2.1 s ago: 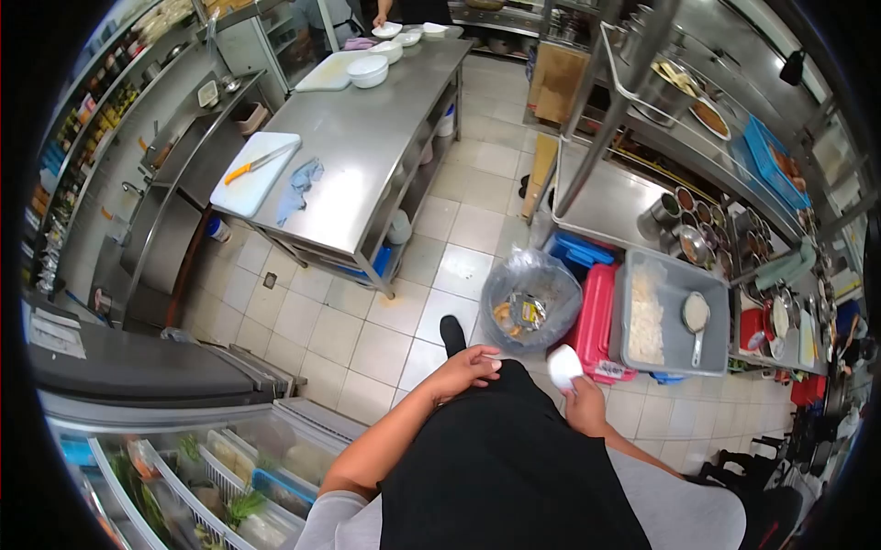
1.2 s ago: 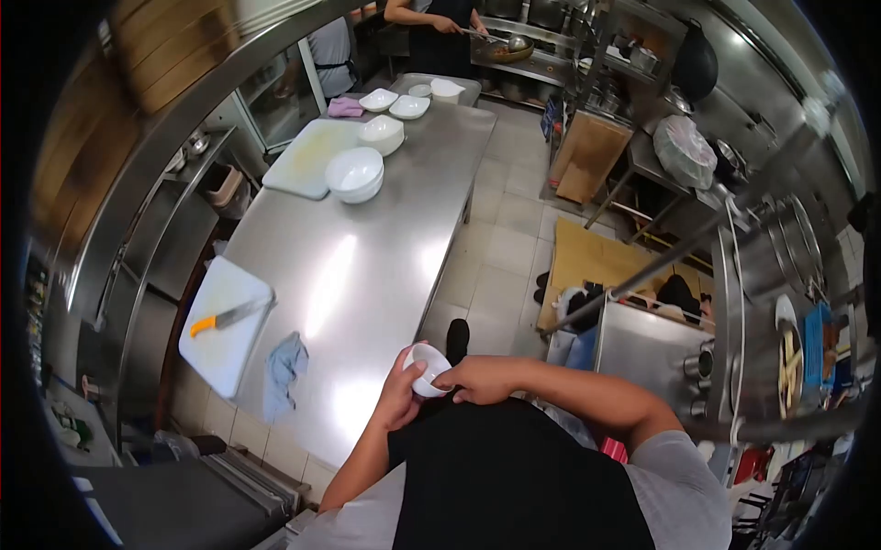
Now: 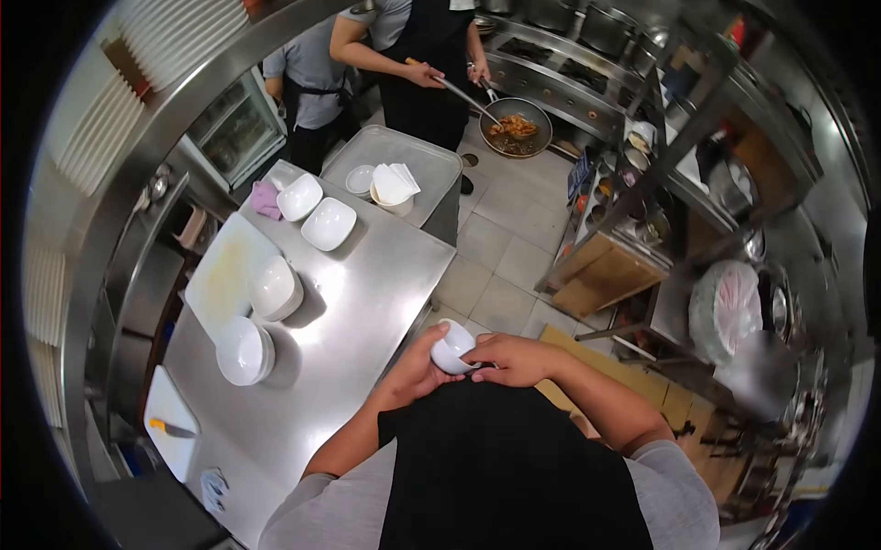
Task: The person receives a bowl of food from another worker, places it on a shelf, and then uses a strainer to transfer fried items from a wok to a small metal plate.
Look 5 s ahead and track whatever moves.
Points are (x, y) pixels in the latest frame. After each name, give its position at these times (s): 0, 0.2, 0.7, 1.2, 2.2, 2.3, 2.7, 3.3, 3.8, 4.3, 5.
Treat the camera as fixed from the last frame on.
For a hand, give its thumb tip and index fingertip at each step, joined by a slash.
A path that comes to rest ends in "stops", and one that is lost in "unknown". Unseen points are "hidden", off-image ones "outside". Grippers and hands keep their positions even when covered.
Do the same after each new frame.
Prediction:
small round white bowl: (453, 348) (452, 303) (426, 255) (385, 234) stops
left hand: (444, 324)/(464, 333) (436, 281)/(462, 292) (409, 253)/(420, 251) (393, 276)/(389, 281) (448, 334)/(441, 337) (445, 335)/(440, 338) (431, 326)/(424, 330) (430, 313)/(393, 315) (425, 312)/(395, 314) (385, 275)/(380, 277) (407, 253)/(362, 258)
right hand: (477, 380)/(461, 369) (476, 335)/(456, 318) (475, 236)/(464, 230) (532, 255)/(533, 257) (517, 245)/(516, 248) (520, 243)/(519, 246) (521, 241)/(520, 242) (522, 240)/(520, 242) (520, 249)/(518, 251) (539, 245)/(541, 247) (565, 269)/(564, 271)

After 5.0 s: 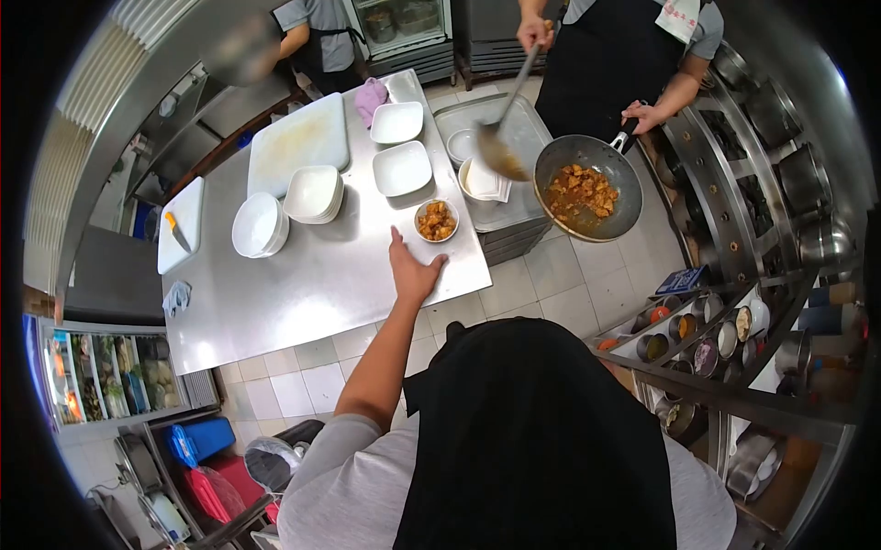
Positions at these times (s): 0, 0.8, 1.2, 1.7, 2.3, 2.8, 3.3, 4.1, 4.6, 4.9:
small round white bowl: (436, 220) (528, 252) hidden hidden hidden hidden hidden hidden hidden hidden
square white dish: (402, 169) (402, 169) (402, 169) (402, 169) (402, 169) (402, 169) (390, 173) (382, 170) stops
left hand: (438, 255)/(393, 231) (532, 286)/(551, 204) unknown
right hand: (583, 364)/(582, 364) (583, 371)/(583, 373) (592, 381)/(589, 385) (572, 412)/(571, 413) (587, 379)/(585, 383) (547, 302)/(545, 300) (382, 210)/(379, 184) (378, 271)/(372, 243) (404, 277)/(407, 255) (417, 285)/(422, 268)

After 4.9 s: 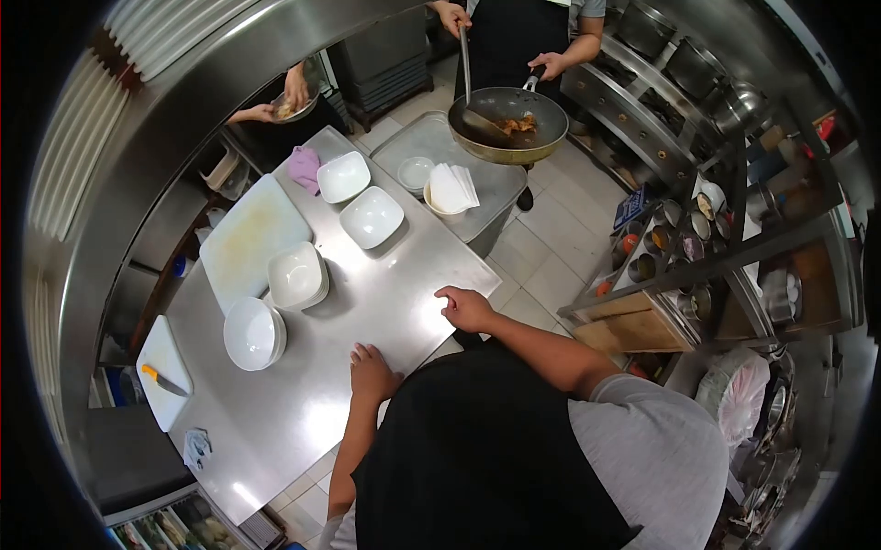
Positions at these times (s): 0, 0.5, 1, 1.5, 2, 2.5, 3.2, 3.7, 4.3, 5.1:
left hand: (400, 374)/(367, 345) (392, 377)/(367, 349) (393, 374)/(368, 349) (391, 375)/(367, 350) (392, 374)/(368, 349) (388, 365)/(367, 348) (349, 270)/(366, 272) (349, 305)/(368, 307) (352, 306)/(365, 306) (357, 308)/(363, 306)

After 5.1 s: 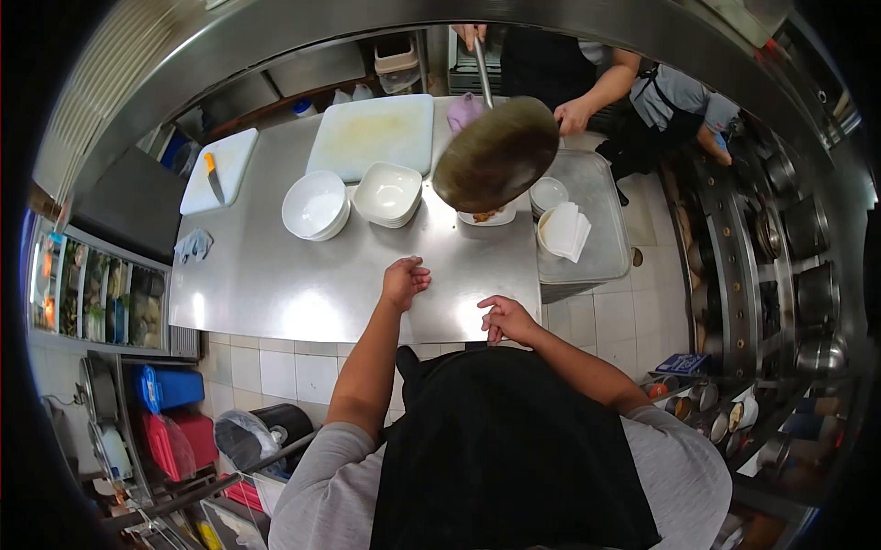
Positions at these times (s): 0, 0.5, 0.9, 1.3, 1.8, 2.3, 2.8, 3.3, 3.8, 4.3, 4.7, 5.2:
square white dish: (486, 212) (486, 212) (467, 203) (382, 290) (191, 359) (137, 373) (135, 413) (129, 422) (111, 390) (121, 352) (113, 343) (105, 342)
left hand: (415, 258)/(421, 261) (412, 265)/(418, 266) (392, 313)/(395, 311) (314, 390)/(317, 385) (204, 388)/(206, 381) (163, 378)/(168, 378) (164, 425)/(166, 423) (152, 441)/(154, 439) (131, 407)/(133, 405) (143, 365)/(145, 364) (132, 353)/(134, 352) (123, 354)/(125, 354)
right hand: (488, 317)/(480, 308) (505, 261)/(504, 256) (499, 220)/(500, 217) (451, 292)/(453, 285) (259, 333)/(259, 327) (179, 343)/(178, 340) (141, 379)/(144, 378) (140, 363)/(143, 362) (141, 365)/(145, 362) (164, 355)/(169, 353) (170, 348)/(175, 346) (165, 337)/(169, 337)

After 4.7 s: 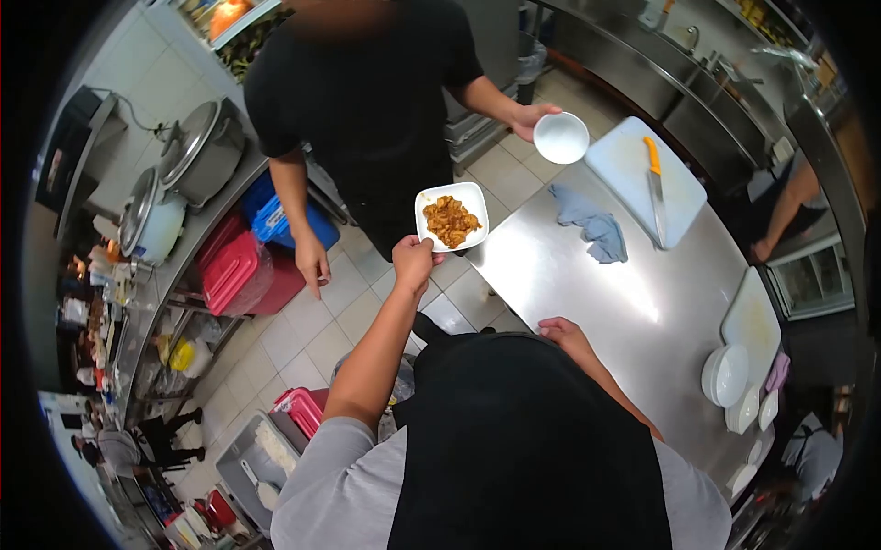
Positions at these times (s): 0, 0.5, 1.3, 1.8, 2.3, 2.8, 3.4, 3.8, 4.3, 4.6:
square white dish: (452, 217) (434, 201) (393, 205) (429, 215) (414, 220) (417, 225) (451, 236) (458, 222) (451, 207) (443, 185)
left hand: (430, 239)/(432, 240) (413, 224)/(416, 226) (373, 234)/(375, 233) (406, 240)/(408, 239) (394, 246)/(395, 246) (397, 254)/(400, 254) (428, 259)/(428, 260) (434, 245)/(436, 246) (428, 232)/(429, 234) (420, 211)/(419, 213)
right hand: (543, 330)/(538, 325) (540, 307)/(536, 304) (511, 298)/(506, 295) (521, 304)/(515, 301) (522, 307)/(518, 305) (529, 302)/(525, 300) (535, 313)/(531, 311) (540, 306)/(537, 307) stops

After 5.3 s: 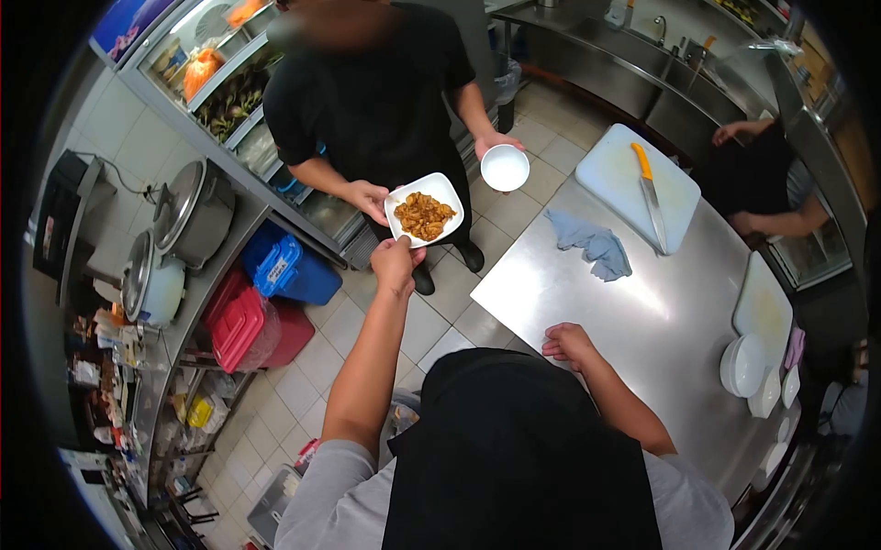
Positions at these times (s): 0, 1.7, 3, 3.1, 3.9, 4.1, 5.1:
square white dish: (423, 210) hidden hidden hidden outside stops
left hand: (408, 238)/(407, 239) (646, 347)/(634, 306) unknown
right hand: (548, 332)/(547, 336) (632, 467)/(635, 461) (575, 547)/(571, 545) (559, 538)/(556, 535) (606, 535)/(604, 532) (584, 537)/(576, 532) outside

